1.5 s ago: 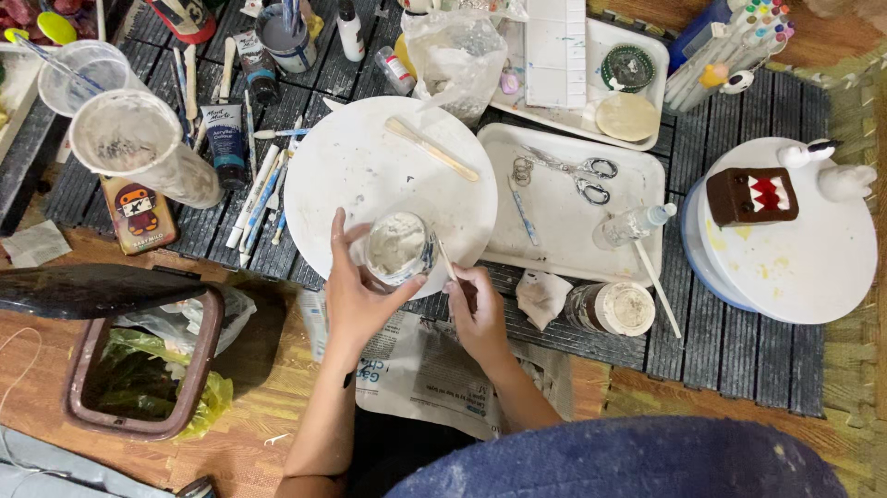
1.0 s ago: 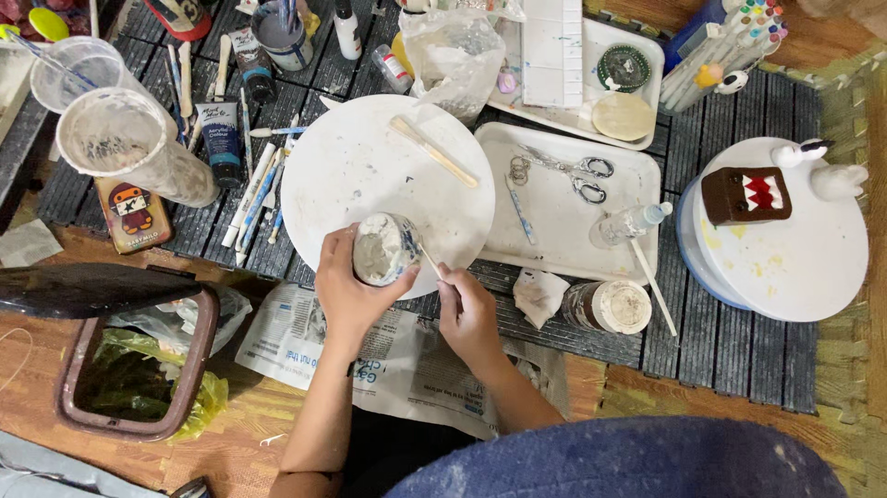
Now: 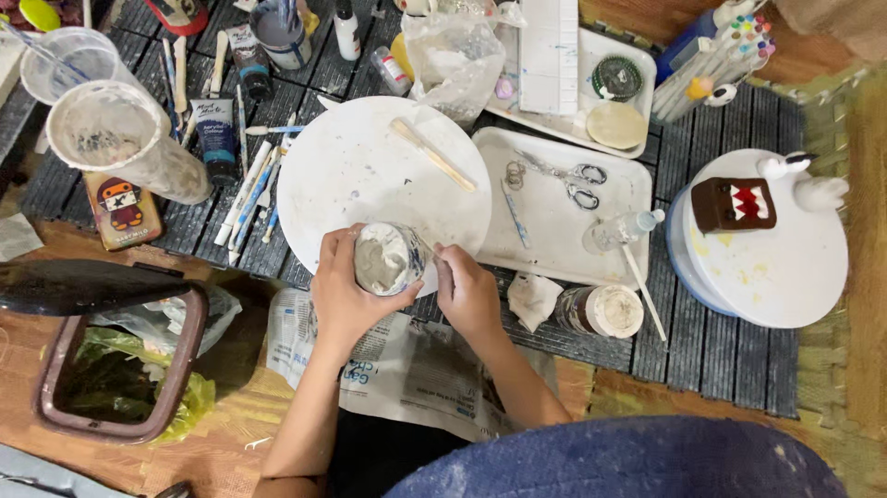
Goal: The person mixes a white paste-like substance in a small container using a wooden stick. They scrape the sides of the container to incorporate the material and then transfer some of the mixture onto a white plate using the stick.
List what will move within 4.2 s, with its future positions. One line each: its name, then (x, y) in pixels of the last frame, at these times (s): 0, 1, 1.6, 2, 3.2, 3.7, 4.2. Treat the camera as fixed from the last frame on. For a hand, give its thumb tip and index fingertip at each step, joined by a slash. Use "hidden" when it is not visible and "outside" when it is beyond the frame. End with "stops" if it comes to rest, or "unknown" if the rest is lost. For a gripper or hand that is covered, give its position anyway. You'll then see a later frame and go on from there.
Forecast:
small blue-and-white cup coated with white paste: (389, 259) (381, 281) (377, 282) (375, 275) (382, 271) (376, 278) (377, 270)
wooden sculpting stick: (432, 252) (431, 293) (423, 295) (420, 282) (422, 254) (419, 276) (425, 277)
left hand: (415, 282)/(367, 231) (418, 308)/(339, 245) (405, 308)/(331, 236) (396, 301)/(347, 223) (393, 310)/(370, 226) (384, 318)/(368, 233) (383, 309)/(353, 220)
right hand: (439, 260)/(444, 254) (447, 306)/(446, 293) (444, 309)/(439, 296) (438, 291)/(435, 285) (430, 263)/(435, 261) (432, 284)/(436, 286) (440, 290)/(438, 283)

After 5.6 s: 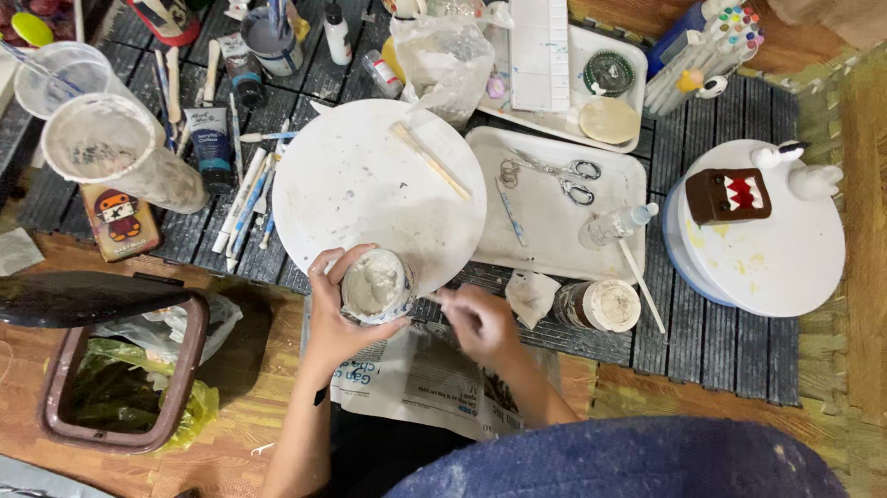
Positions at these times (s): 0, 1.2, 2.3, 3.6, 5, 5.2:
small blue-and-white cup coated with white paste: (376, 286) (382, 280) (368, 270) (374, 272) (380, 259) (381, 257)
wooden sculpting stick: (430, 296) (425, 294) (409, 289) (419, 259) (432, 252) (433, 268)
left hand: (407, 320)/(343, 252) (413, 315)/(348, 252) (392, 289)/(313, 243) (401, 295)/(323, 245) (397, 290)/(317, 256) (412, 292)/(333, 237)
right hand: (444, 303)/(439, 290) (441, 303)/(439, 292) (416, 299)/(418, 290) (426, 276)/(427, 271) (437, 267)/(423, 255) (434, 287)/(422, 281)

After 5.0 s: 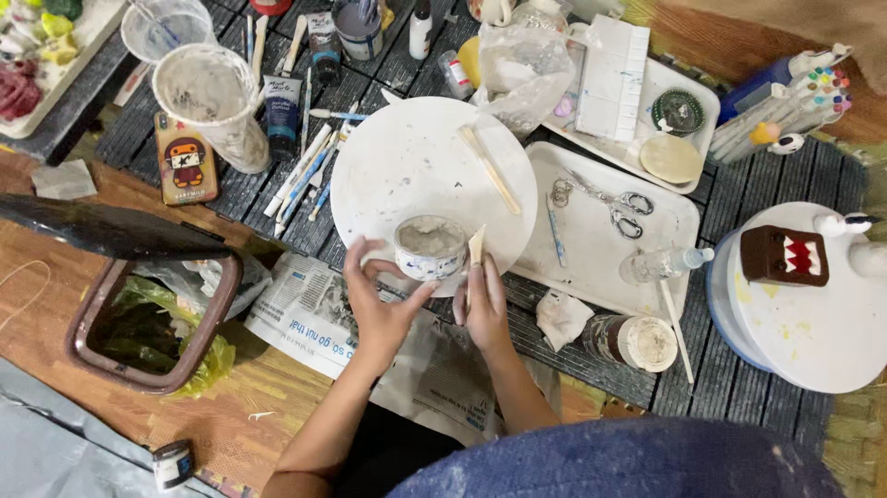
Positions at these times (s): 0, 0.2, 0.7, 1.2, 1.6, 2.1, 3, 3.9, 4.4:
small blue-and-white cup coated with white paste: (430, 248) (430, 245) (393, 237) (441, 220) (436, 210) (409, 187) (413, 192) stops
wooden sculpting stick: (475, 250) (474, 266) (454, 257) (488, 252) (507, 225) (429, 237) (457, 215) stops
left hand: (440, 281)/(371, 233) (453, 285)/(390, 218) (399, 254)/(347, 226) (438, 254)/(396, 187) (434, 232)/(434, 197) (390, 192)/(416, 174) (417, 213)/(412, 175) (432, 217)/(408, 172) (423, 218)/(420, 179)
right hand: (479, 266)/(466, 252) (472, 285)/(461, 277) (452, 273)/(433, 264) (488, 261)/(473, 256) (502, 243)/(491, 242) (436, 258)/(437, 240) (458, 243)/(459, 235) (470, 241)/(467, 243) (470, 236)/(467, 237)

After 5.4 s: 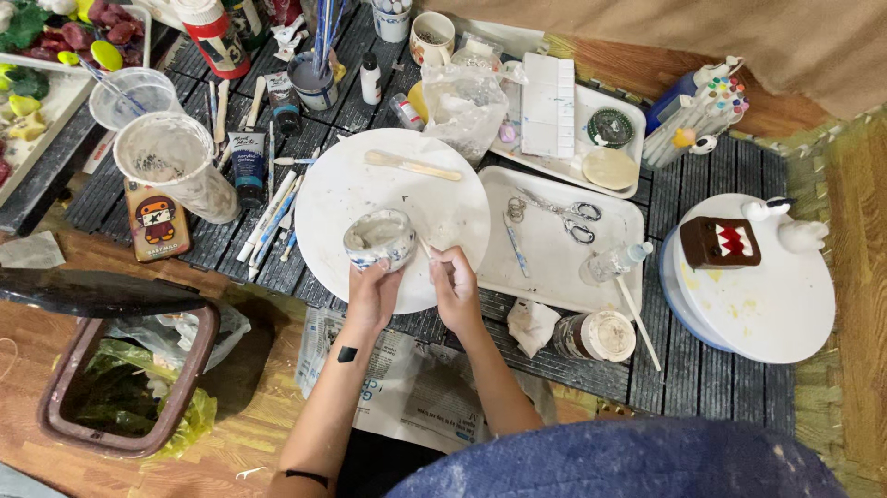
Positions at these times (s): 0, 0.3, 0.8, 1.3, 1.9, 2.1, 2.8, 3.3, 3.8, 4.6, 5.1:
small blue-and-white cup coated with white paste: (378, 241) (373, 233) (377, 242) (379, 242) (393, 252) (386, 243) (398, 245) (395, 249) (393, 253) (383, 239) (382, 237)
wooden sculpting stick: (425, 250) (412, 261) (425, 260) (419, 266) (440, 257) (427, 263) (441, 262) (437, 260) (434, 250) (408, 267) (420, 257)
left hand: (385, 258)/(381, 225) (386, 253)/(368, 220) (392, 268)/(366, 225) (396, 266)/(362, 223) (404, 276)/(377, 222) (413, 267)/(363, 227) (429, 263)/(371, 219) (417, 272)/(373, 220) (411, 277)/(370, 220) (395, 260)/(359, 220) (399, 258)/(355, 217)
right hand: (433, 263)/(434, 266) (424, 278)/(425, 274) (434, 270)/(434, 270) (431, 278)/(432, 278) (445, 268)/(444, 267) (438, 279)/(438, 276) (450, 277)/(449, 280) (451, 273)/(450, 280) (443, 265)/(449, 273) (420, 285)/(424, 281) (431, 270)/(432, 272)

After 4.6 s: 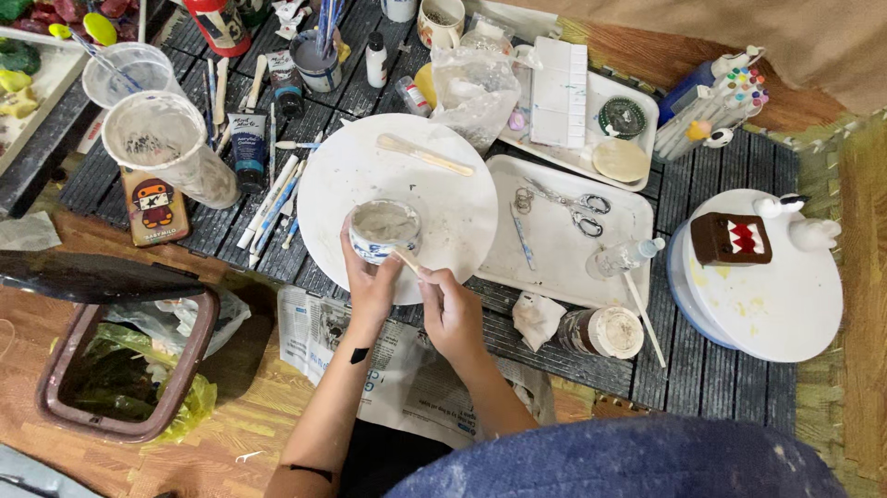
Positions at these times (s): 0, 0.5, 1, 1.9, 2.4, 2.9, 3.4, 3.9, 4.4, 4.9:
small blue-and-white cup coated with white paste: (384, 232) (383, 231) (379, 234) (389, 240) (390, 240) (392, 254) (374, 236) (374, 236) (379, 233) (381, 232)
wooden sculpting stick: (410, 263) (421, 252) (416, 269) (434, 266) (433, 265) (431, 242) (414, 262) (423, 240) (416, 271) (405, 270)
left hand: (396, 255)/(359, 212) (400, 253)/(355, 209) (378, 253)/(352, 221) (388, 250)/(370, 220) (416, 257)/(369, 215) (413, 275)/(362, 228) (403, 254)/(348, 218) (400, 257)/(346, 218) (366, 246)/(352, 224) (386, 250)/(348, 231)
right hand: (422, 281)/(426, 278) (433, 266)/(434, 267) (425, 280)/(426, 278) (442, 283)/(442, 269) (447, 279)/(446, 271) (438, 262)/(438, 264) (426, 279)/(425, 268) (428, 253)/(430, 258) (423, 291)/(424, 279) (418, 287)/(414, 278)

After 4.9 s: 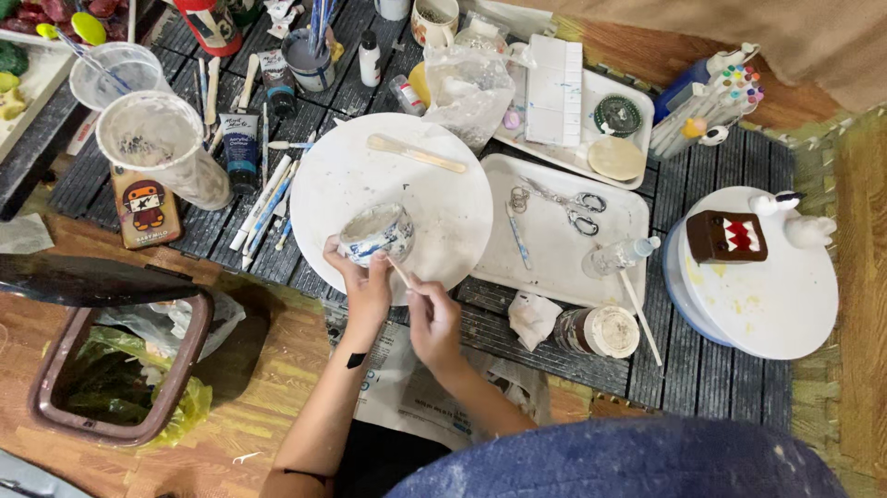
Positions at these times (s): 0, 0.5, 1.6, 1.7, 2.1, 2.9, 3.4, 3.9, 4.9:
small blue-and-white cup coated with white paste: (377, 235) (377, 238) (381, 242) (376, 240) (384, 240) (409, 243) (413, 258) (396, 241) (393, 245)
wooden sculpting stick: (401, 273) (421, 245) (424, 243) (419, 254) (424, 235) (454, 259) (462, 248) (433, 272) (425, 284)
left hand: (382, 253)/(344, 234) (386, 255)/(346, 227) (395, 261)/(350, 234) (393, 260)/(348, 233) (400, 260)/(348, 230) (417, 267)/(377, 224) (408, 285)/(415, 249) (374, 250)/(389, 229) (380, 253)/(399, 237)
right hand: (414, 290)/(410, 281) (427, 266)/(425, 264) (431, 256)/(435, 255) (429, 276)/(427, 267) (437, 260)/(437, 252) (420, 276)/(452, 240) (444, 271)/(448, 247) (441, 294)/(443, 276) (428, 300)/(432, 295)

